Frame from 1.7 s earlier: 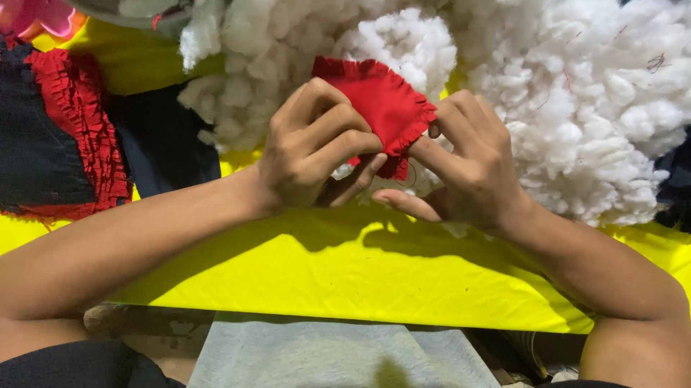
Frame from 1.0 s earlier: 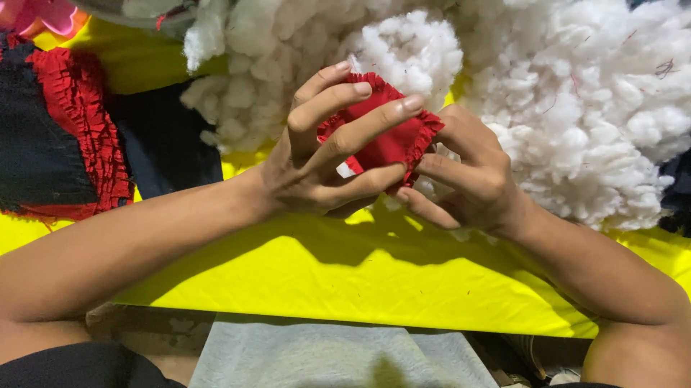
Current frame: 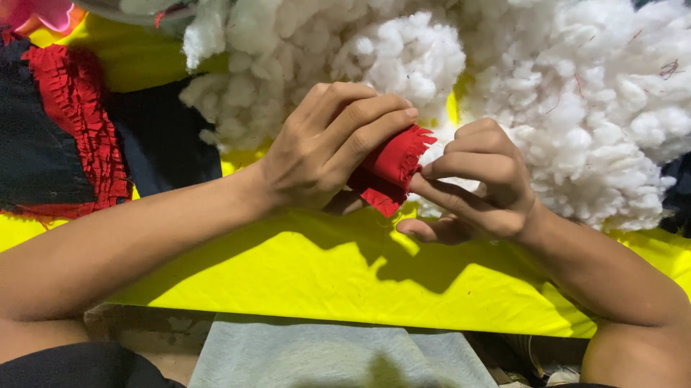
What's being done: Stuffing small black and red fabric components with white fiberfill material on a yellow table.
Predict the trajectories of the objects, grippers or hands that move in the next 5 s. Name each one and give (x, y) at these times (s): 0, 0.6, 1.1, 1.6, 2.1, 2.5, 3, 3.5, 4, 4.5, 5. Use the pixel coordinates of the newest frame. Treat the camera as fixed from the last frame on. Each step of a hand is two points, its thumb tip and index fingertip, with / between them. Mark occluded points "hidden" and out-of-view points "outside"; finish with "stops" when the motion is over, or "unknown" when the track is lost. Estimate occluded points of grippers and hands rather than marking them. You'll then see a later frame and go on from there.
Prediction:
red fabric pouch with frayed edges: (389, 164) (385, 153) (385, 152) (393, 130) (368, 137) (363, 142) (363, 162) (369, 192) (371, 171) (368, 161) (369, 169)
small white fiberfill tuft: hidden hidden hidden hidden hidden (435, 80) (512, 137) (432, 157) (478, 146) (428, 172) (420, 187)
left hand: (382, 189)/(408, 113) (391, 171)/(405, 101) (389, 169)/(408, 101) (387, 136)/(400, 91) (364, 142)/(375, 85) (355, 144)/(374, 93) (370, 164)/(395, 101) (368, 182)/(403, 146) (361, 166)/(389, 136) (358, 171)/(383, 125) (356, 176)/(388, 129)
right hand: (400, 230)/(411, 179) (407, 202)/(408, 167) (392, 193)/(398, 172) (402, 192)/(403, 149) (478, 138)/(480, 118) (416, 110)/(426, 85) (502, 126)/(512, 122) (426, 158)/(436, 148) (482, 150)/(471, 165) (426, 173)/(413, 142) (414, 196)/(406, 168)

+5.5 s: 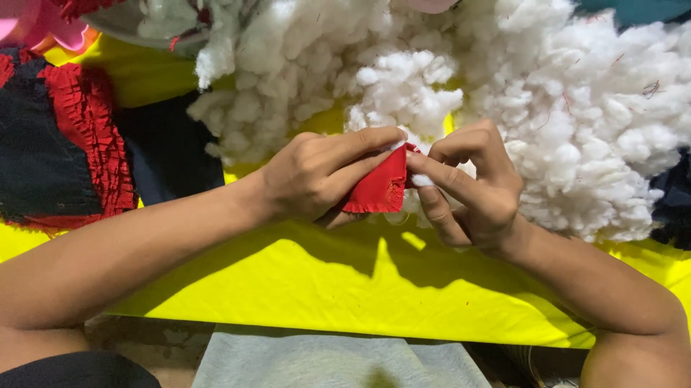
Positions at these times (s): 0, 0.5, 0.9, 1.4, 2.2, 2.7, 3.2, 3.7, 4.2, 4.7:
red fabric pouch with frayed edges: (380, 185) (383, 192) (388, 204) (381, 192) (386, 209) (395, 218) (390, 214) (395, 202) (398, 201) (398, 209)
left hand: (362, 217)/(393, 151) (375, 190)/(400, 156) (384, 183)/(403, 164) (380, 179)/(402, 155) (384, 166)/(398, 154) (391, 177)/(402, 172) (385, 171)/(398, 166) (389, 180)/(407, 160) (392, 193)/(409, 161) (389, 193)/(412, 170)
right hand: (429, 184)/(411, 155) (424, 187)/(413, 178) (413, 194)/(409, 185) (392, 207)/(400, 196) (397, 200)/(411, 203) (393, 182)/(400, 192) (397, 204)/(401, 199) (401, 207)/(425, 190) (386, 219)/(422, 187) (391, 181)/(420, 192)

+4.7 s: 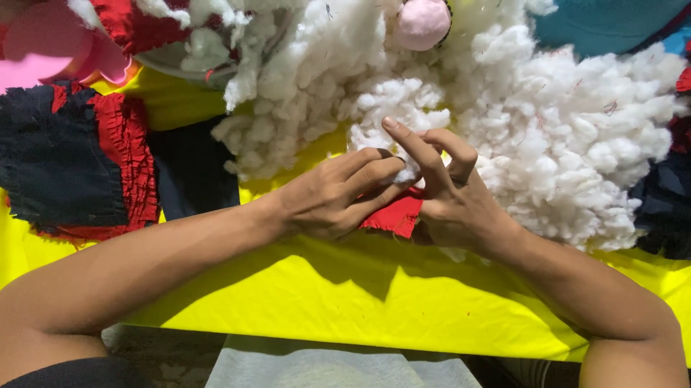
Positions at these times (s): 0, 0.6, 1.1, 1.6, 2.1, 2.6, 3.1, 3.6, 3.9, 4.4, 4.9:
red fabric pouch with frayed edges: (395, 214) (396, 210) (392, 204) (383, 189) (386, 202) (382, 203) (380, 199) (377, 211) (380, 187) (390, 196) (401, 196)
small white fiberfill tuft: hidden (408, 176) (419, 173) (456, 211) (421, 191) (409, 204) (408, 199) hidden hidden hidden hidden
left hand: (387, 199)/(406, 179) (394, 192)/(404, 182) (382, 202)/(406, 175) (378, 200)/(402, 148) (376, 198)/(407, 165) (380, 195)/(406, 165) (379, 206)/(398, 171) (383, 209)/(399, 180) (379, 197)/(404, 157) (387, 192)/(408, 173) (393, 193)/(410, 174)
right hand: (389, 190)/(415, 200) (429, 235)/(446, 213) (433, 169)/(435, 166) (441, 204)/(444, 194) (419, 195)/(427, 180) (400, 214)/(399, 189) (415, 203)/(408, 189) (391, 221)/(402, 209) (395, 193)/(401, 193) (398, 211)/(400, 214) (382, 201)/(390, 201)

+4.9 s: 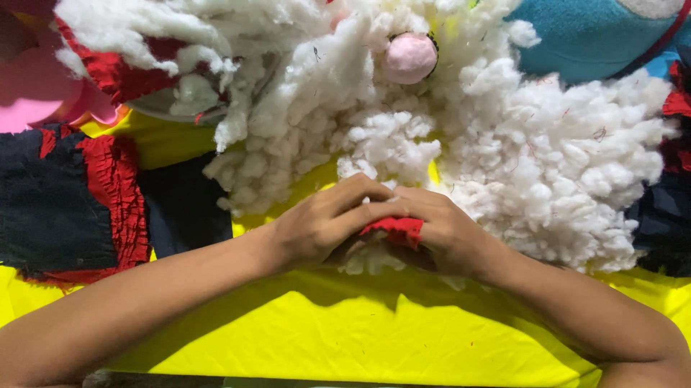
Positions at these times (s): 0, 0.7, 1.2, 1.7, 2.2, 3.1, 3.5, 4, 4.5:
red fabric pouch with frayed edges: (393, 231) (403, 205) (398, 210) (406, 192) (403, 204) (381, 207) (386, 241) (382, 232) (393, 229)
wispy white fiberfill tuft: hidden hidden hidden hidden hidden hidden (411, 211) (460, 213) (481, 221)
left hand: (384, 230)/(402, 208) (380, 205)/(389, 184) (377, 205)/(387, 184) (375, 190)/(368, 199) (375, 202)/(381, 196) (351, 203)/(371, 200) (356, 233)/(377, 229) (366, 247)/(386, 219) (381, 231)/(386, 207)
right hand: (375, 235)/(382, 235) (421, 222)/(412, 219) (388, 231)/(383, 207) (409, 222)/(410, 209) (405, 235)/(401, 226) (456, 222)/(462, 205) (423, 211)/(422, 189) (428, 183)/(444, 173) (468, 224)/(430, 211)

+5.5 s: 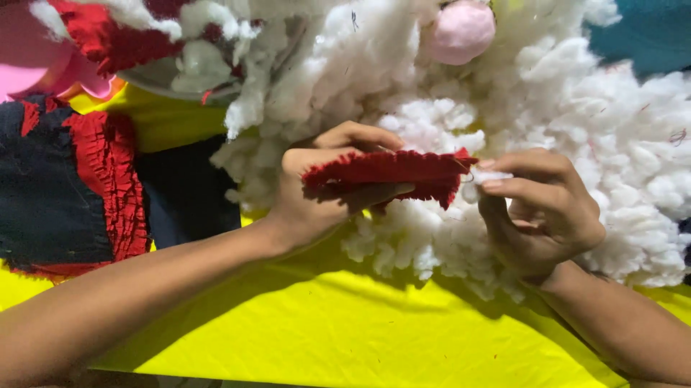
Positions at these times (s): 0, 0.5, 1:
red fabric pouch with frayed edges: (394, 175) (402, 185) (395, 189)
left hand: (399, 195)/(395, 174) (391, 191)/(410, 175) (404, 196)/(409, 173)
right hand: (483, 182)/(494, 181) (486, 186)/(518, 183) (486, 197)/(518, 193)

